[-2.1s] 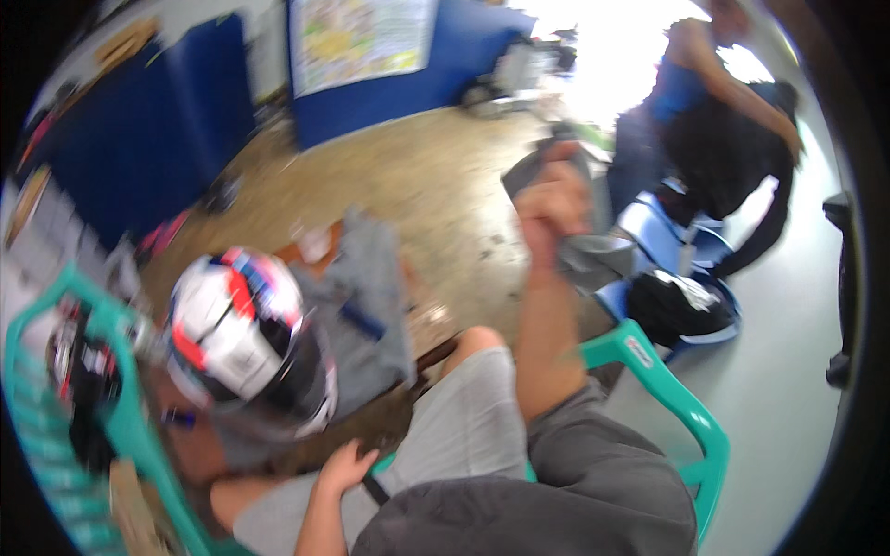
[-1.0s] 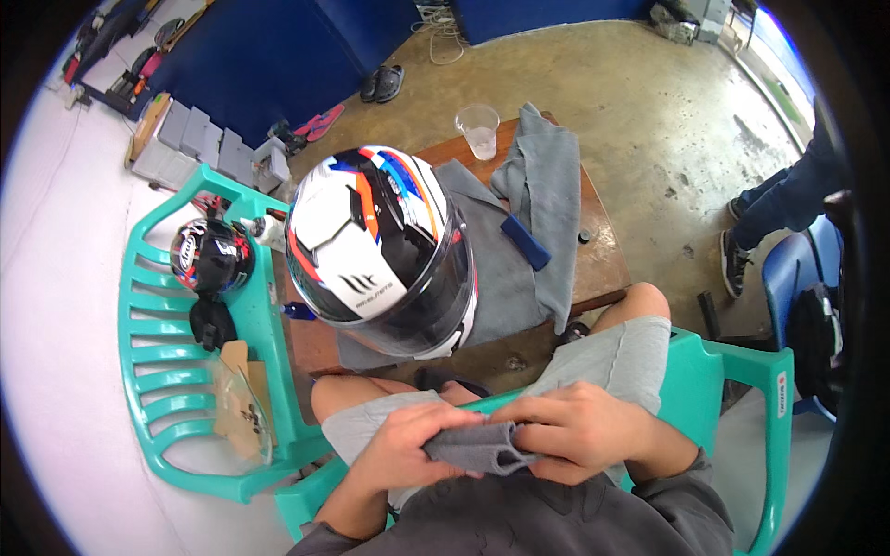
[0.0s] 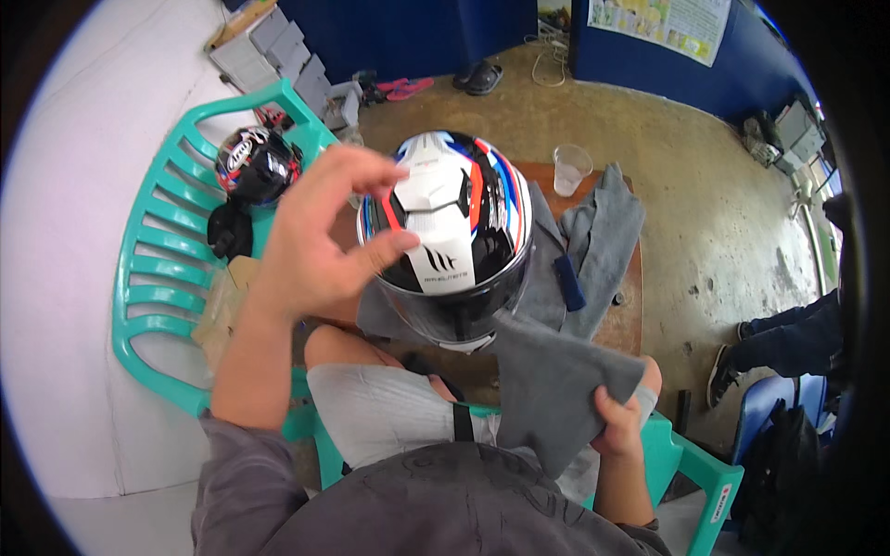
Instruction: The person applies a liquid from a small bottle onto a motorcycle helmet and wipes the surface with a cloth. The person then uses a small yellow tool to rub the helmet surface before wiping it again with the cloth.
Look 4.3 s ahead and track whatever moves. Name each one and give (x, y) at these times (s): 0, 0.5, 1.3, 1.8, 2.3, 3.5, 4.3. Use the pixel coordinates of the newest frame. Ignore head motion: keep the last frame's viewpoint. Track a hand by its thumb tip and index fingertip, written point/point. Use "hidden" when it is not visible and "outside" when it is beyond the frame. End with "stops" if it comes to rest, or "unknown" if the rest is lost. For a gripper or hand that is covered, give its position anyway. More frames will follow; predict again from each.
grey microfiber cloth: (559, 389) (611, 336) (618, 325) (517, 183) (502, 200) (521, 222) (501, 147)
left hand: (414, 262)/(397, 188) (444, 348)/(465, 332) (422, 340)/(449, 327) (438, 337)/(450, 311) (437, 335)/(454, 307) (442, 338)/(452, 305) (447, 339)/(460, 306)
right hand: (595, 392)/(582, 360) (666, 358)/(645, 326) (638, 329)/(619, 301) (500, 187)/(503, 155) (469, 242)/(457, 183) (483, 202)/(511, 176) (467, 131)/(468, 143)

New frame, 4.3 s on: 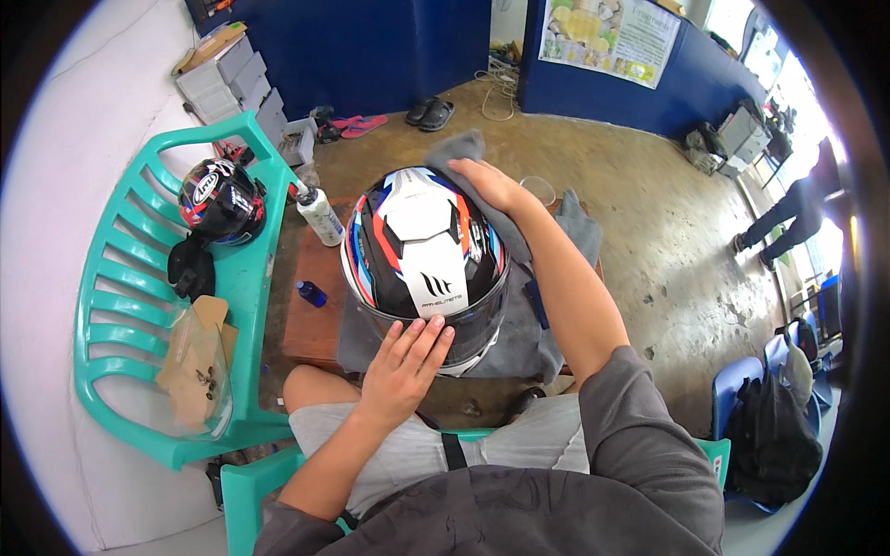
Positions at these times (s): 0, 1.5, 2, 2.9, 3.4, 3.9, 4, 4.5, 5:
grey microfiber cloth: (476, 181) (464, 190) (404, 216) (505, 269) (466, 309) (446, 204) (429, 218) (474, 200) (392, 214)
left hand: (434, 367)/(447, 333) (422, 362)/(425, 321) (414, 364)/(415, 323) (416, 357)/(398, 325) (426, 361)/(411, 331) (444, 356)/(416, 326) (445, 356)/(417, 327) (451, 354)/(429, 323) (473, 352)/(437, 324)
right hand: (446, 167)/(442, 178) (444, 215)/(441, 191) (351, 305)/(345, 269) (497, 302)/(498, 259) (449, 377)/(439, 312) (415, 199)/(418, 182) (399, 265)/(380, 216) (425, 182)/(432, 174) (367, 282)/(354, 244)

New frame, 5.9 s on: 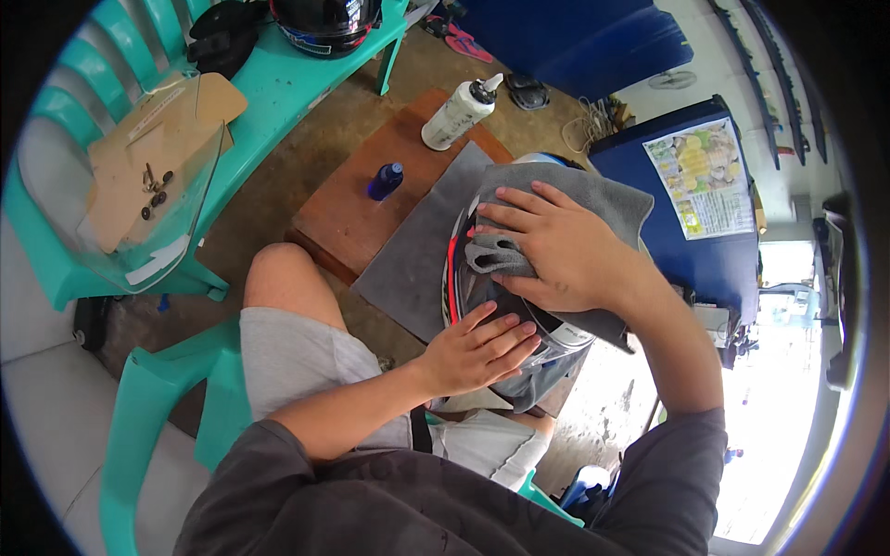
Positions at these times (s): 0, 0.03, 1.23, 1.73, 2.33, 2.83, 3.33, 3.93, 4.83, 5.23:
grey microfiber cloth: (559, 229) (560, 229) (593, 216) (629, 246) (574, 189) (550, 272) (591, 267) (591, 287) (581, 288) (579, 301)
left hand: (518, 367)/(537, 340) (518, 366)/(537, 340) (511, 363)/(526, 333) (510, 362)/(525, 332) (488, 347)/(491, 306) (475, 343)/(476, 301) (486, 346)/(491, 306) (479, 346)/(478, 297) stops
right hand: (500, 273)/(498, 225) (501, 261)/(501, 213) (565, 189)/(566, 171) (645, 221)/(621, 212) (545, 163)/(543, 165) (473, 321)/(510, 245) (613, 230)/(597, 226) (558, 276)/(610, 235) (603, 255)/(611, 244) (574, 270)/(602, 259)

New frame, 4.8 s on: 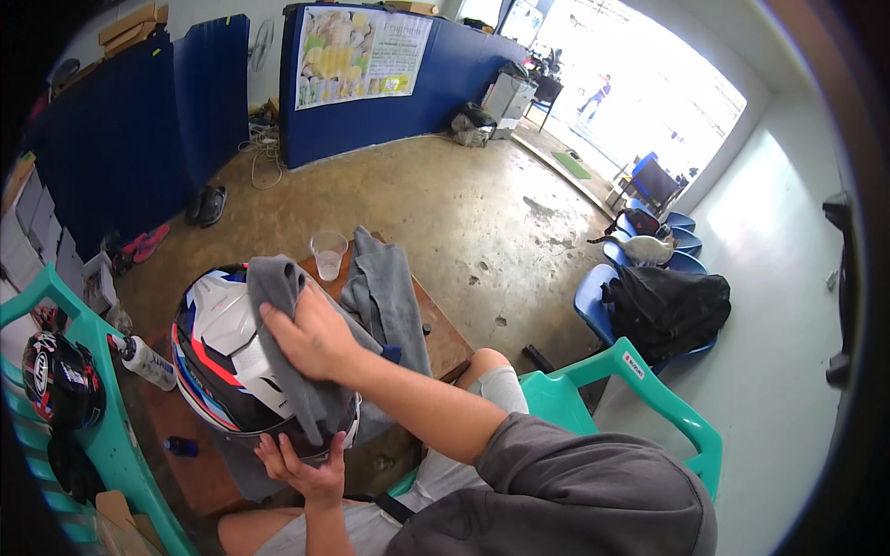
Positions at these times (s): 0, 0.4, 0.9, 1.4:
grey microfiber cloth: (299, 341) (305, 353) (305, 327) (300, 364)
right hand: (265, 313)/(274, 281) (263, 361)/(276, 307) (277, 292)/(285, 286) (263, 397)/(274, 320)

